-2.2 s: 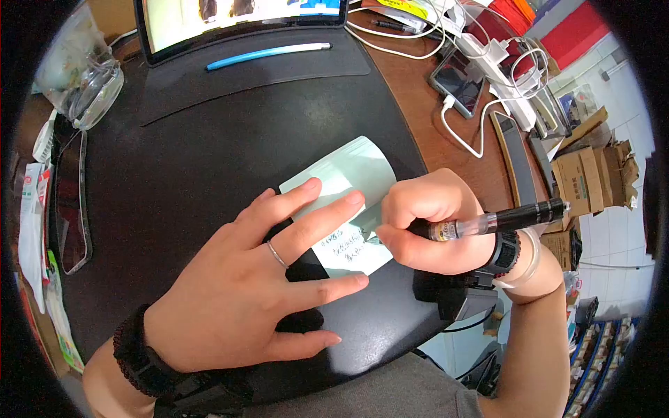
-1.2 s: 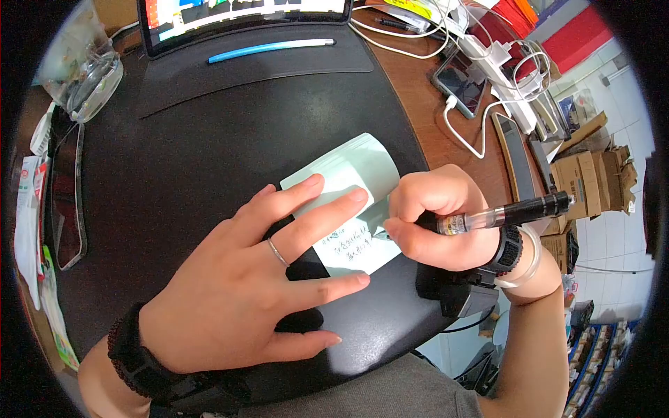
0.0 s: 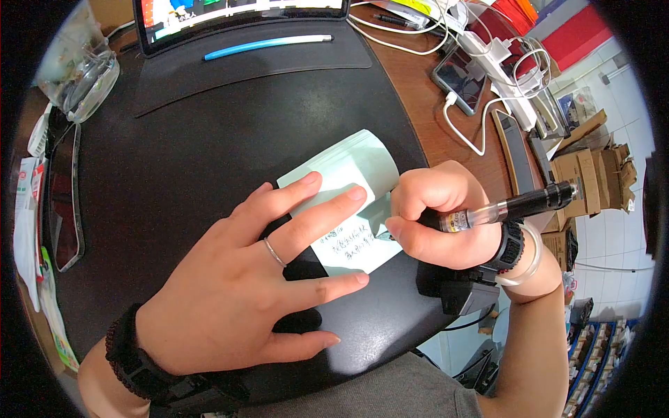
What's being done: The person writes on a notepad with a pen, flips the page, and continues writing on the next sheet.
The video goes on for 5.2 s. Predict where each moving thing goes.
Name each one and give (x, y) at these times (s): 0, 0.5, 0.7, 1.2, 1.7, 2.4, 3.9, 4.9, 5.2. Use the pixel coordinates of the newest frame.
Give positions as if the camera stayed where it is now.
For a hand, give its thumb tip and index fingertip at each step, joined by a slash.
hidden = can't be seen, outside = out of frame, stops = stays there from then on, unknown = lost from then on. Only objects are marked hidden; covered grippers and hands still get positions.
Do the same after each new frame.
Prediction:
black and clear pen: (480, 216) (481, 201) (501, 204) (485, 216) (482, 223) (484, 215) (486, 210) (491, 200) (491, 203)
right hand: (388, 228)/(426, 223) (394, 213)/(431, 208) (412, 217)/(413, 221) (385, 241)/(426, 227) (386, 242)/(425, 231) (386, 236)/(425, 225) (395, 227)/(431, 221) (401, 218)/(436, 213) (401, 215)/(435, 213)

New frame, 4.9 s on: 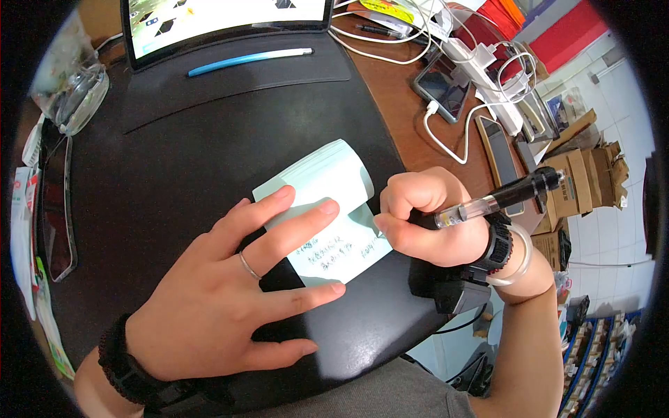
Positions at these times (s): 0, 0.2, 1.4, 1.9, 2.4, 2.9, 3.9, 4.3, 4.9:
black and clear pen: (469, 210) (470, 213) (462, 230) (465, 225) (465, 222) (468, 217) (471, 209) (489, 186) (472, 156)
mint green notepad: hidden hidden (312, 206) (312, 205) (313, 205) (314, 205) (317, 205) (323, 207) (348, 227)
right hand: (378, 230)/(413, 225) (378, 228)/(412, 224) (366, 246)/(403, 237) (370, 244)/(406, 235) (374, 241)/(407, 230) (380, 235)/(410, 227) (384, 229)/(413, 225) (395, 204)/(430, 207) (436, 128)/(409, 102)

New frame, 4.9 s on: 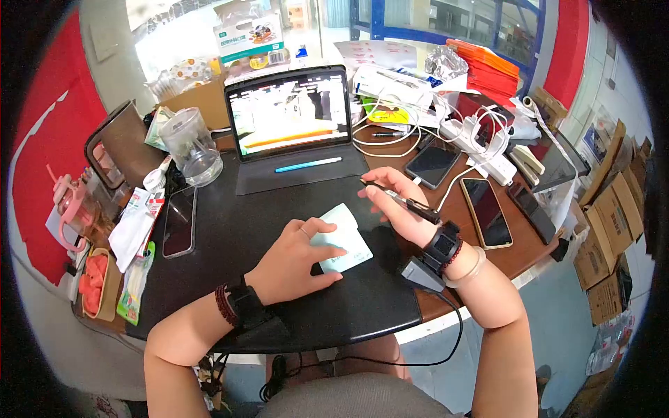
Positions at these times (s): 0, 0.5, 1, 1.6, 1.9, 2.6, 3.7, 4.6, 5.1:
black and clear pen: (400, 200) (389, 211) (382, 232) (382, 231) (382, 232) (357, 238) (358, 241) (389, 210) (388, 214)
left hand: (332, 280)/(345, 254) (324, 260)/(326, 254) (320, 250)/(317, 241) (324, 251)/(320, 216) (323, 254)/(321, 218) (326, 264)/(324, 213) (320, 254)/(318, 224) (321, 266)/(323, 244) (323, 275)/(326, 248)
right hand: (368, 189)/(364, 181) (357, 215)/(356, 204) (353, 241)/(354, 227) (350, 231)/(351, 222) (350, 233)/(352, 223) (343, 254)/(335, 224) (337, 253)/(341, 222) (355, 230)/(365, 193) (354, 233)/(365, 194)

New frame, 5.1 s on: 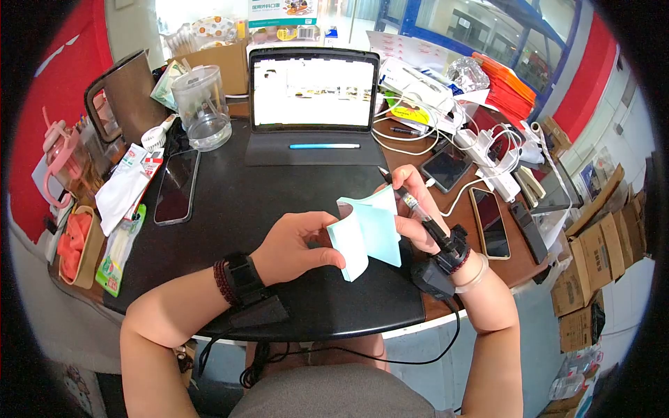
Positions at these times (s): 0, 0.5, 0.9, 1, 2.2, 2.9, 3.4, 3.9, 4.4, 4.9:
black and clear pen: (416, 210) (413, 214) (398, 234) (402, 232) (402, 221) (391, 225) (388, 227) (387, 228) (403, 227) (393, 237)
mint green notepad: (364, 232) (362, 233) (355, 231) (356, 230) (362, 241) (360, 252) (358, 241) (357, 245) stops
left hand: (344, 263)/(347, 235) (344, 263)/(346, 232) (352, 260)/(346, 229) (351, 257)/(346, 229) (343, 260)/(341, 234) (339, 269)/(361, 256) (333, 279)/(357, 272) (333, 281)/(361, 271) (334, 289)/(363, 270) (331, 286)/(357, 270)
right hand: (381, 223)/(395, 185) (373, 227)/(391, 189) (361, 237)/(385, 206) (364, 234)/(388, 204) (366, 225)/(384, 202) (360, 231)/(373, 205) (357, 235)/(371, 210) (357, 229)/(368, 210) (377, 220)/(383, 206) (368, 245)/(376, 218)

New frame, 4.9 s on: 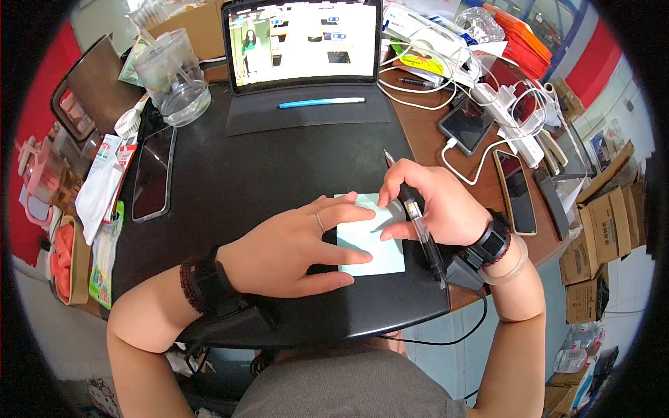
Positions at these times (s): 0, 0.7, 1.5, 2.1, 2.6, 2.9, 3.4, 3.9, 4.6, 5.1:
black and clear pen: (417, 218) (419, 212) (432, 188) (423, 194) (407, 204) (400, 209) (398, 212) (401, 210) (406, 208) (408, 206)
mint green notepad: (371, 234) (369, 230) (362, 222) (360, 218) stops
left hand: (340, 283)/(372, 263) (343, 287)/(375, 261) (346, 283)/(373, 252) (339, 286)/(364, 251) (340, 285)/(365, 249) (335, 286)/(361, 250) (336, 285)/(356, 254) (336, 284)/(360, 252) stops
right hand: (385, 229)/(395, 194) (383, 224)/(394, 192) (368, 210)/(385, 228) (355, 212)/(391, 209) (348, 213)/(380, 217) (350, 212)/(373, 217) (347, 215)/(371, 219) unknown

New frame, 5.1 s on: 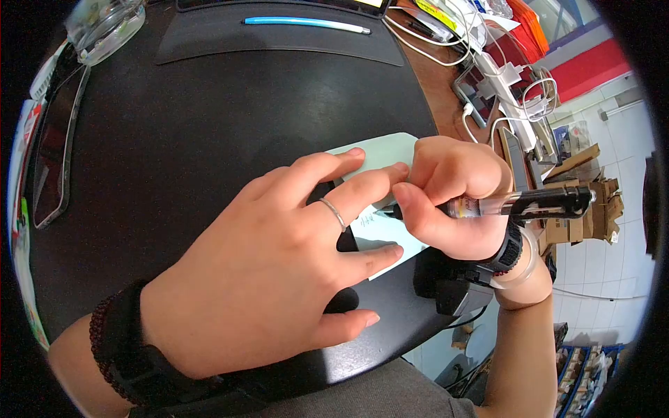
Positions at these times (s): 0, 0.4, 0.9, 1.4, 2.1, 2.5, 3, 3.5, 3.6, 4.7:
black and clear pen: (485, 206) (483, 210) (484, 210) (484, 209) (486, 208) (488, 209) (491, 205) (486, 224) stops
right hand: (394, 199)/(440, 210) (393, 199)/(439, 210) (394, 197)/(443, 208) (394, 199)/(444, 207) (399, 195)/(445, 207) (398, 200)/(444, 210) (403, 199)/(450, 208) (394, 221)/(438, 227) stops

